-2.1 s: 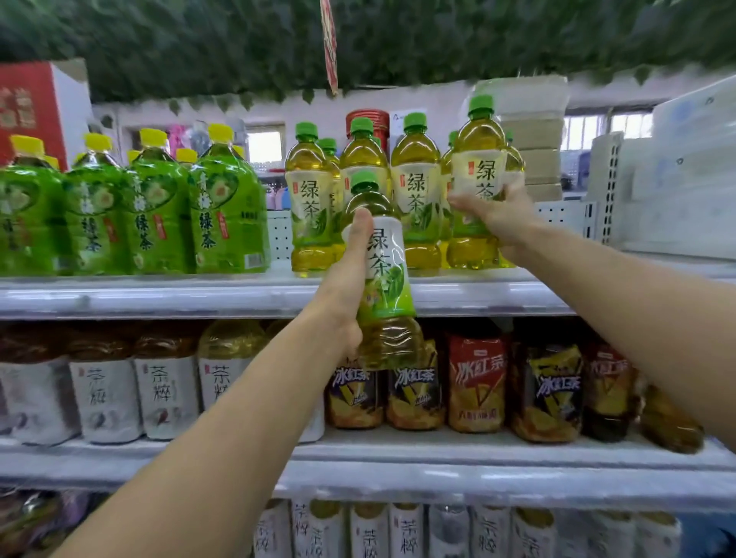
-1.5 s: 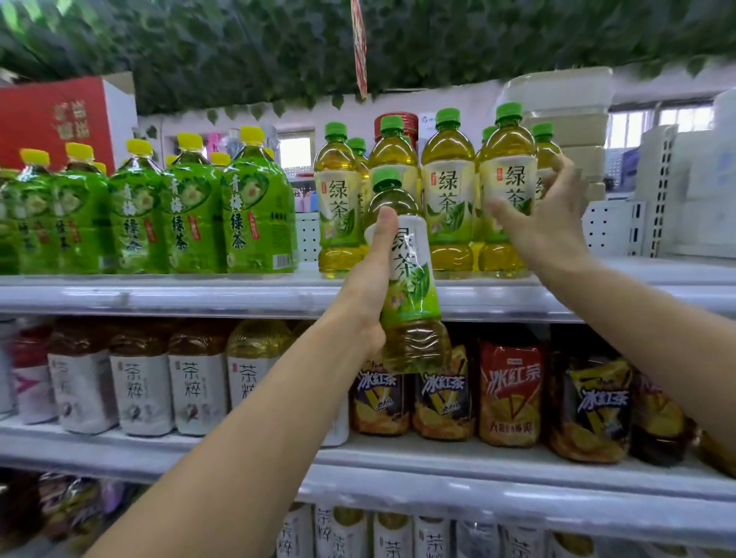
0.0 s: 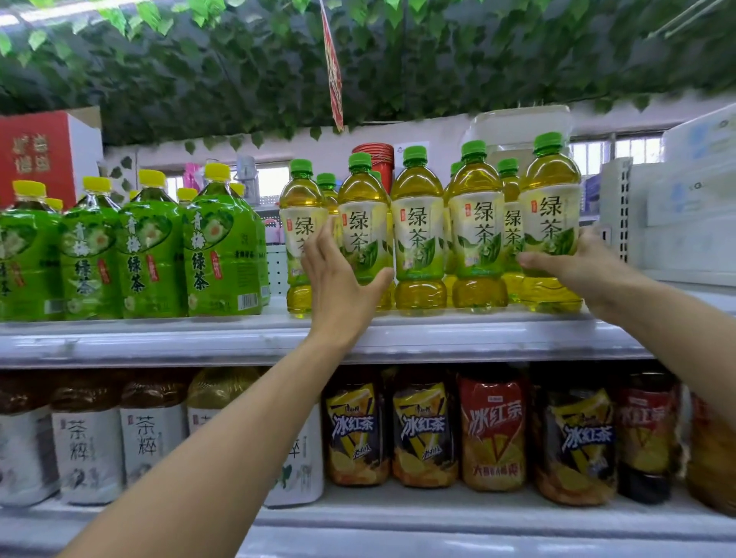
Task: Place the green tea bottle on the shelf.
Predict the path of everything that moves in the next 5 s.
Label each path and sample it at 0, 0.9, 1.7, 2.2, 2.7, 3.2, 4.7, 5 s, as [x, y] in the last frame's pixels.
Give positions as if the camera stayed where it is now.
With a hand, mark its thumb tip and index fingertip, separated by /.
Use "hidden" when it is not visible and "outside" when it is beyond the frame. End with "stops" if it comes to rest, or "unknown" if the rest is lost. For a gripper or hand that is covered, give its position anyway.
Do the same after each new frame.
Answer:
small green tea bottle: [550, 225] [541, 224] [535, 223] [536, 222] [536, 224] [529, 226] [520, 223] [520, 223]
small green tea bottle: [300, 238] [307, 240] [311, 236] [313, 235] [312, 236] [319, 236] stops
left hand: [391, 266]/[329, 214] [335, 278]/[324, 251] [341, 265]/[335, 254] [342, 271]/[337, 258] [339, 253]/[317, 243] [341, 255]/[318, 240] [382, 289]/[294, 212] [382, 293]/[292, 209]
right hand: [513, 259]/[536, 237] [516, 278]/[512, 257] [515, 270]/[502, 254] [517, 273]/[504, 255] [507, 267]/[516, 246] [502, 269]/[501, 250] [416, 288]/[394, 183] [423, 313]/[407, 236]

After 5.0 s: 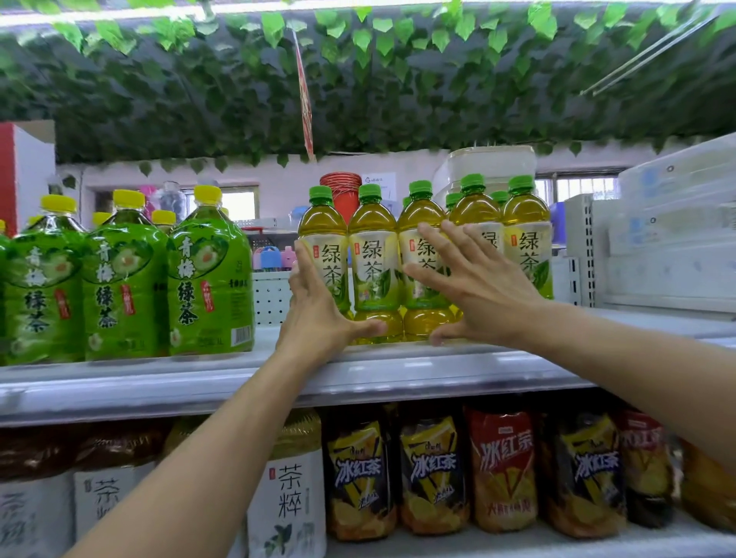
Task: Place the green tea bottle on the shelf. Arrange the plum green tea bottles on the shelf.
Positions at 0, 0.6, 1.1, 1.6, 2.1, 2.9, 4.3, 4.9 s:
left hand: [390, 323]/[294, 236] [391, 322]/[295, 237] [390, 319]/[291, 243] [391, 319]/[292, 244] [391, 319]/[293, 244] [390, 319]/[294, 244] [293, 351]/[275, 291] [109, 328]/[57, 245]
right hand: [432, 344]/[413, 264] [479, 332]/[478, 246] [499, 302]/[558, 244] [483, 313]/[539, 283] [509, 313]/[519, 297] [488, 314]/[543, 282] [386, 323]/[425, 282] [128, 286]/[253, 266]

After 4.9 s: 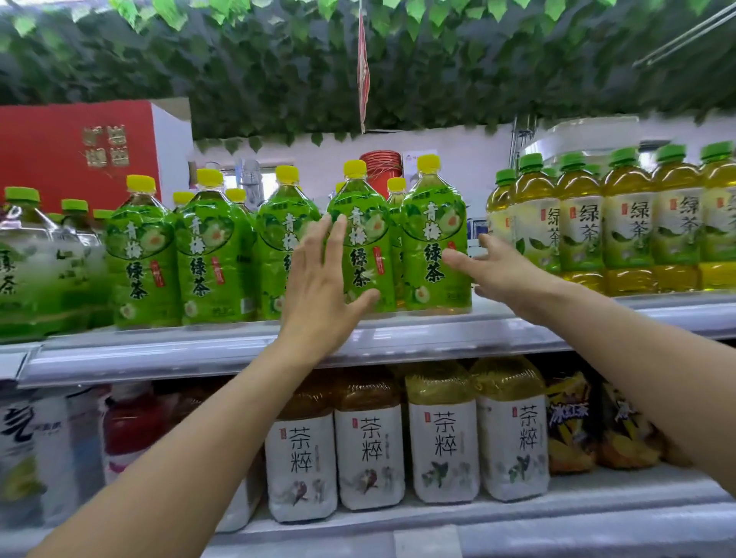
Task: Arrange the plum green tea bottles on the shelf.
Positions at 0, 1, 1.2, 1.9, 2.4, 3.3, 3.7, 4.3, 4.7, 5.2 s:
yellow-capped plum green tea bottle: [434, 239] [414, 242] [414, 242] [412, 241] [412, 241] [412, 241] [412, 241] [412, 241] [412, 241] [398, 242]
left hand: [379, 285]/[338, 209] [370, 288]/[321, 213] [370, 288]/[321, 215] [162, 274]/[78, 211] [147, 294]/[157, 275] [153, 291]/[138, 244] [162, 295]/[129, 243] [170, 293]/[119, 241] [178, 289]/[105, 232] [185, 298]/[110, 234]
right hand: [428, 244]/[472, 230] [406, 266]/[411, 256] [399, 268]/[410, 254] [248, 305]/[258, 235] [206, 313]/[209, 224] [218, 314]/[208, 228] [270, 316]/[260, 213] [265, 293]/[268, 228] [355, 189]/[402, 149] [354, 276]/[427, 242]

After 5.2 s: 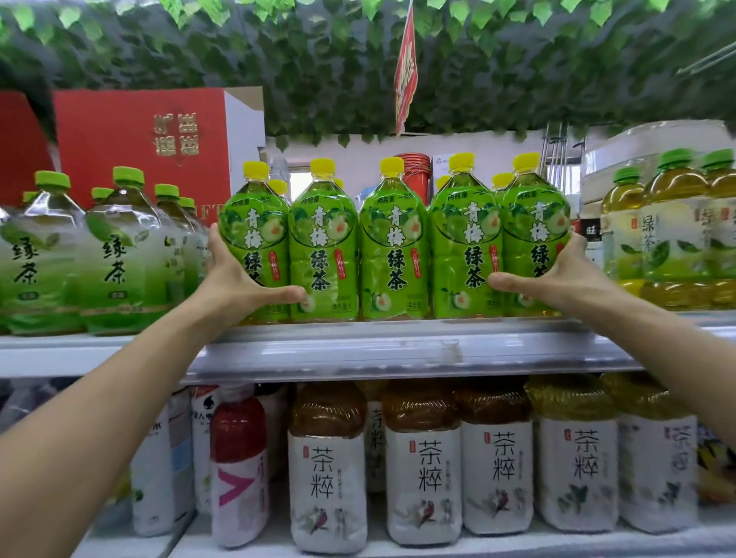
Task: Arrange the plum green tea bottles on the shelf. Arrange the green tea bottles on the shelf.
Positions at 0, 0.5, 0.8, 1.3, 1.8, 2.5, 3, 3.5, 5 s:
yellow-capped plum green tea bottle: [535, 239] [529, 240] [528, 239] [528, 239] [528, 239] [528, 239] [529, 240] [526, 239] [350, 247]
left hand: [308, 293]/[216, 221] [326, 288]/[214, 215] [326, 303]/[215, 214] [314, 299]/[206, 217] [294, 303]/[207, 218] [295, 304]/[210, 218] [310, 303]/[213, 222] [315, 300]/[211, 221] [17, 354]/outside
right hand: [490, 275]/[560, 241] [477, 271]/[564, 213] [386, 304]/[376, 220] [319, 316]/[295, 235] [390, 314]/[386, 214] [454, 300]/[467, 212] [491, 279]/[573, 225] [493, 290]/[543, 261] [95, 312]/[133, 247]

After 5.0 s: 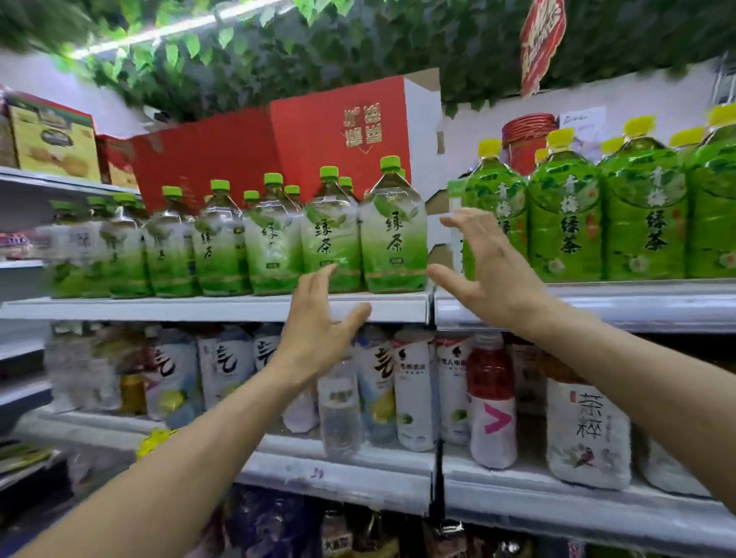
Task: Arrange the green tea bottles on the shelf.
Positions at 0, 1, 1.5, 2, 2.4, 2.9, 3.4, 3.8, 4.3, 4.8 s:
left hand: [368, 301]/[337, 261] [328, 286]/[306, 234] [333, 248]/[299, 187] [337, 247]/[315, 175] [330, 244]/[312, 176] [273, 280]/[243, 219] [275, 281]/[256, 225] [214, 284]/[200, 235] [156, 306]/[160, 271] [79, 298]/[78, 268]
right hand: [428, 270]/[442, 219] [373, 260]/[419, 239] [375, 237]/[417, 229] [373, 244]/[403, 228] [371, 244]/[405, 226] [352, 278]/[359, 215] [347, 291]/[335, 235] [260, 287]/[255, 242] [203, 287]/[207, 247] [139, 279]/[148, 237]

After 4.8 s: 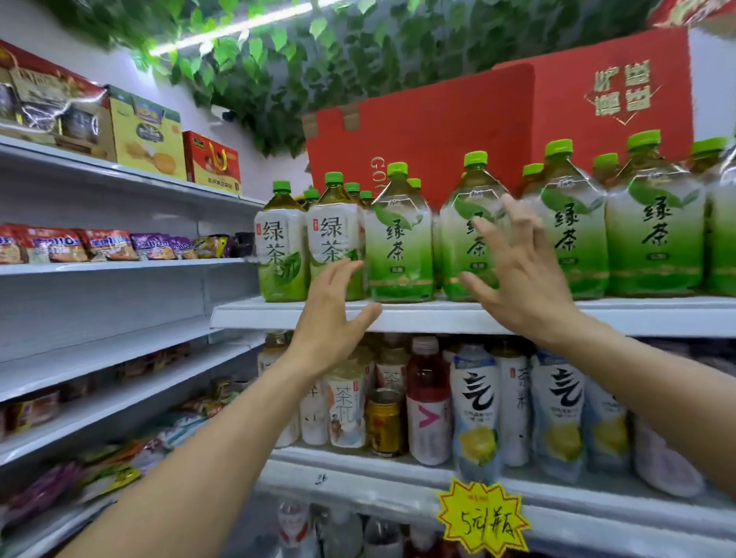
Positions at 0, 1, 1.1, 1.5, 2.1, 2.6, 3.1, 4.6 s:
left hand: [377, 301]/[361, 261] [295, 262]/[289, 247] [295, 264]/[296, 248] [296, 262]/[307, 250] [280, 237]/[304, 244] [269, 242]/[300, 244] [278, 227]/[263, 224] [432, 267]/[383, 228]
right hand: [461, 275]/[477, 218] [315, 254]/[353, 237] [315, 249]/[335, 239] [321, 244]/[332, 243] [323, 216]/[338, 236] [320, 216]/[352, 215] [320, 264]/[336, 240] [479, 292]/[487, 220]

